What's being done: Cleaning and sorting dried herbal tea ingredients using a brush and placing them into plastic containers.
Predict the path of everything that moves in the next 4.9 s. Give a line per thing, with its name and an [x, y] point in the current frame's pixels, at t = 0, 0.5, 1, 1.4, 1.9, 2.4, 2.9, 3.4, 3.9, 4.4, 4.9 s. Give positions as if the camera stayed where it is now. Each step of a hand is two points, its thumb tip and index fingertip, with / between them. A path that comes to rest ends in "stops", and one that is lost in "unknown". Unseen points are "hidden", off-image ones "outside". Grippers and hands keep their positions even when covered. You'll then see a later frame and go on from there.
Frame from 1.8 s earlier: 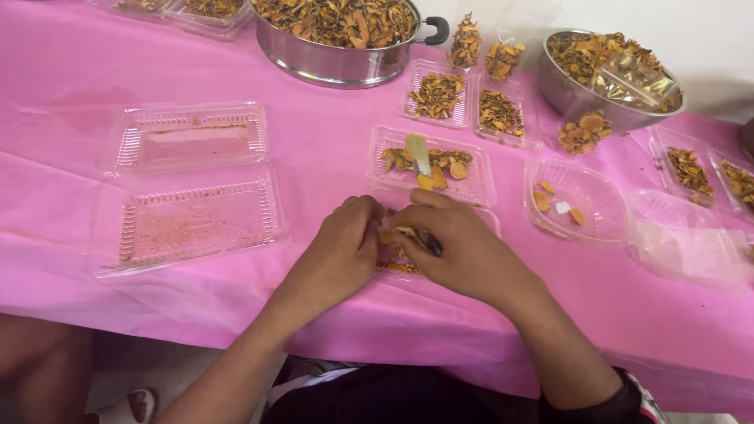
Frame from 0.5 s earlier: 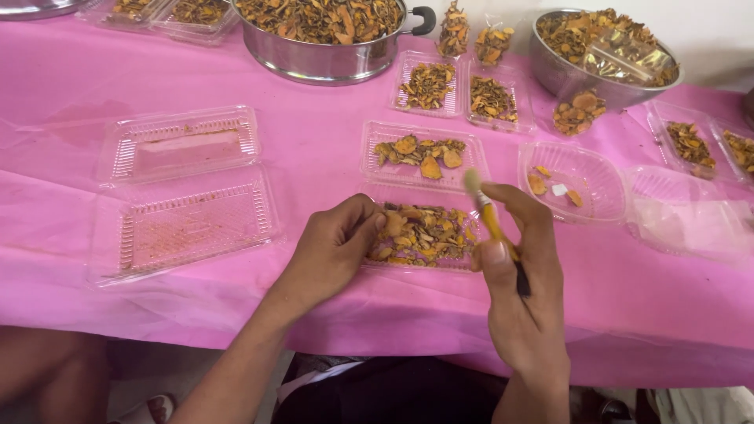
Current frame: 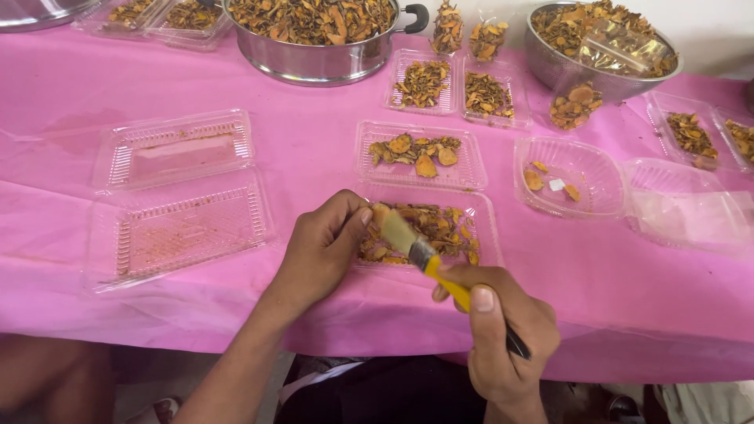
yellow-handled paintbrush: [445, 276] [434, 270] [461, 238] [406, 217] [410, 212] [449, 267] [435, 255] [442, 273] [428, 205] [454, 198] [403, 191]
round dried orange root slice: [379, 213] [375, 212] [380, 217] [384, 234] [386, 228] [375, 218] [371, 220] [374, 216] [393, 236] [396, 249] [396, 245]
left hand: [368, 213]/[363, 233] [365, 209]/[365, 231] [366, 213]/[364, 234] [370, 224]/[362, 250] [376, 232]/[376, 242] [365, 227]/[357, 236] [361, 227]/[350, 239] [364, 222]/[351, 237] [378, 235]/[374, 246] [368, 220]/[369, 219] [372, 227]/[375, 227]
right hand: [479, 291]/[444, 274] [466, 283]/[434, 267] [471, 269]/[448, 250] [397, 246]/[386, 236] [396, 233]/[390, 227] [473, 280]/[472, 254] [451, 279]/[437, 260] [466, 291]/[450, 271] [400, 232]/[403, 215] [452, 212]/[431, 204] [392, 257]/[384, 246]

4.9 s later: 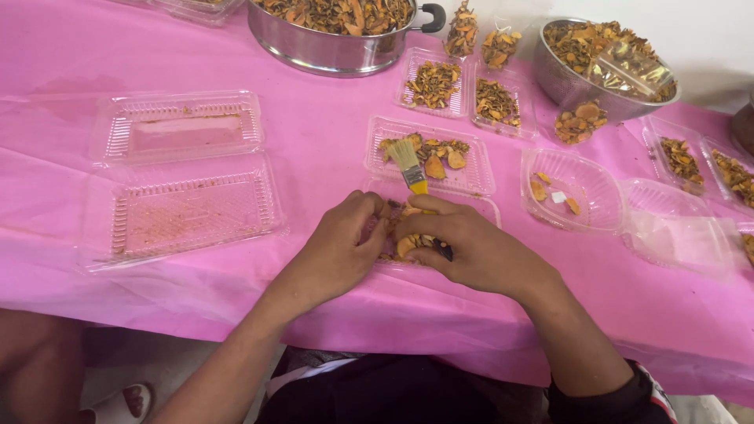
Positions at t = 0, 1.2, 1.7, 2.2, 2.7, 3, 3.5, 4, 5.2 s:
yellow-handled paintbrush: [421, 192] [608, 152] [481, 202] [451, 205] [448, 209] [499, 253] [443, 286] [499, 286] [496, 196]
round dried orange root slice: [408, 246] [561, 189] hidden hidden hidden hidden hidden hidden hidden
left hand: [385, 226]/[386, 226] [381, 227]/[383, 241] [382, 225]/[380, 240] [391, 235]/[389, 233] [397, 232]/[388, 248] [390, 225]/[373, 247] [388, 226]/[377, 244] [396, 228]/[377, 250] [402, 237]/[409, 239]
right hand: [404, 258]/[398, 246] [568, 177]/[564, 171] [462, 256]/[443, 242] [429, 252]/[417, 247] [425, 245]/[410, 234] [525, 274]/[497, 234] [489, 303]/[454, 285] [547, 306]/[514, 289] [479, 224]/[474, 226]

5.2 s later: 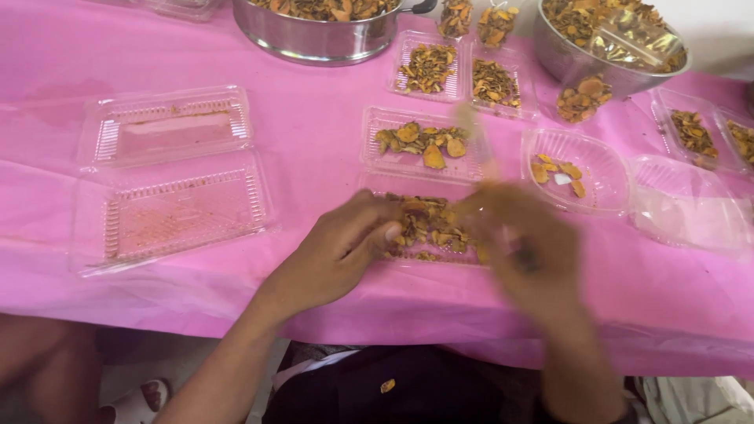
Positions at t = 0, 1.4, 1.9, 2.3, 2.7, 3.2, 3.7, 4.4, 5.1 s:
yellow-handled paintbrush: [492, 183] [434, 386] [437, 190] [515, 218] [455, 277] [468, 238] [466, 290] [436, 233] [615, 147]
dried orange root slice: hidden hidden [388, 221] [381, 211] [382, 221] [394, 227] [391, 220] [406, 247] hidden
left hand: [395, 229]/[404, 231] [383, 220]/[386, 228] [387, 221]/[391, 220] [375, 216]/[365, 236] [375, 220]/[373, 237] [382, 227]/[382, 241] [383, 225]/[366, 244] [390, 244]/[408, 243] [380, 225]/[381, 229]
right hand: [476, 213]/[470, 215] [413, 392]/[402, 385] [394, 226]/[387, 215] [523, 231]/[491, 190] [513, 321]/[463, 272] [483, 276]/[460, 254] [480, 312]/[463, 295] [413, 254]/[408, 244] [607, 149]/[594, 140]

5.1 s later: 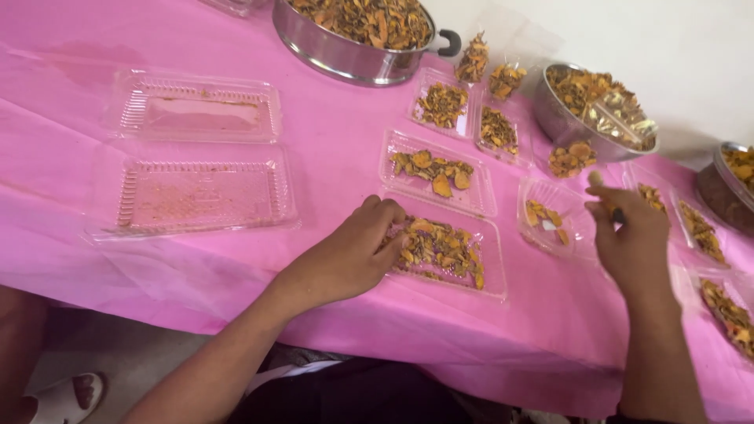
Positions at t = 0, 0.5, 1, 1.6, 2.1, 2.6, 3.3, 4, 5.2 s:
yellow-handled paintbrush: [608, 200] [469, 203] [465, 206] [472, 284] [505, 285] [472, 246] [455, 240] [468, 293] [480, 215]
dried orange root slice: hidden [428, 222] [420, 229] [411, 227] [420, 237] [428, 241] hidden hidden hidden
right hand: [601, 201]/[590, 191] [434, 237]/[425, 218] [428, 239]/[424, 221] [506, 284]/[466, 263] [540, 288]/[502, 267] [450, 257]/[445, 241] [441, 243]/[442, 237] [480, 301]/[477, 285] [456, 242]/[436, 228]

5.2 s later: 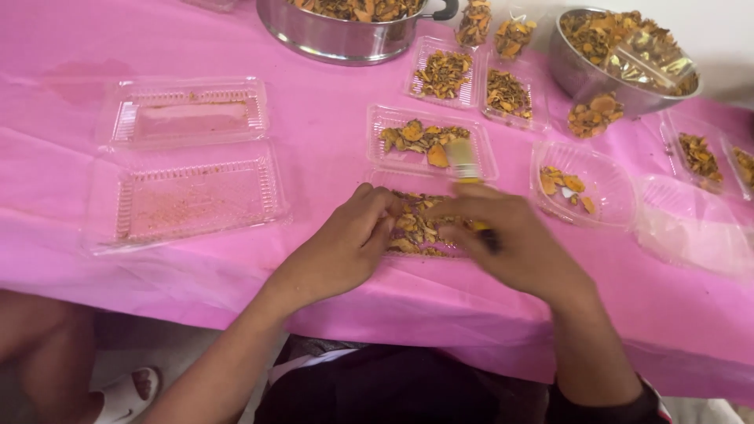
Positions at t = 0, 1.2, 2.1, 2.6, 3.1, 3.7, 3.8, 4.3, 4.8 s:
yellow-handled paintbrush: [472, 194] [500, 268] [482, 258] [454, 230] [454, 239] [468, 281] [489, 268] [513, 275] [471, 232]
oblong dried orange root slice: hidden hidden hidden [413, 239] [412, 243] [410, 219] [406, 220] [409, 222] [424, 237]
left hand: [388, 220]/[400, 224] [393, 218]/[379, 234] [392, 218]/[375, 237] [399, 240]/[375, 259] [396, 241]/[410, 239] [389, 231]/[393, 238] [391, 228]/[394, 239] [387, 227]/[392, 238] [398, 240]/[417, 236]
right hand: [449, 226]/[426, 213] [562, 300]/[510, 256] [521, 271]/[479, 253] [432, 246]/[430, 238] [435, 254]/[428, 245] [493, 289]/[474, 262] [505, 277]/[491, 255] [537, 293]/[521, 261] [448, 261]/[449, 234]

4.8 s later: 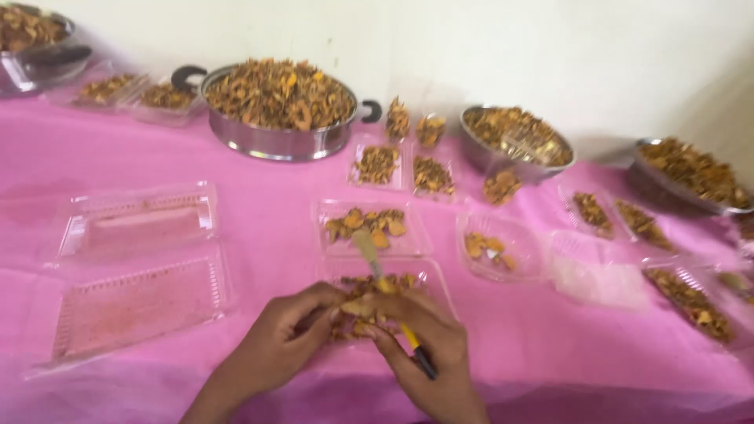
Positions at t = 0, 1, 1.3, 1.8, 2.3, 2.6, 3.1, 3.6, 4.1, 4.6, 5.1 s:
yellow-handled paintbrush: [392, 300] [431, 239] [410, 249] [383, 270] [411, 334] [401, 332] [406, 343] [383, 301] [372, 314] [420, 329] [440, 339]
dried orange root slice: hidden hidden hidden [347, 294] [339, 295] [338, 296] [336, 304] [339, 301] [349, 315] [341, 308] [345, 308]
left hand: [336, 314]/[354, 308] [334, 306]/[344, 285] [332, 311]/[341, 294] [337, 301]/[340, 301] [324, 313]/[314, 314] [326, 312]/[315, 314] [324, 307]/[312, 313] [323, 312]/[310, 319] [334, 316]/[326, 328] stops
right hand: [376, 328]/[374, 304] [414, 277]/[393, 264] [388, 290]/[385, 283] [356, 298]/[349, 297] [446, 345]/[409, 334] [427, 327]/[394, 333] [436, 342]/[398, 341] [356, 324]/[355, 302] [352, 322]/[352, 314] [440, 333]/[423, 315] [454, 349]/[441, 328]

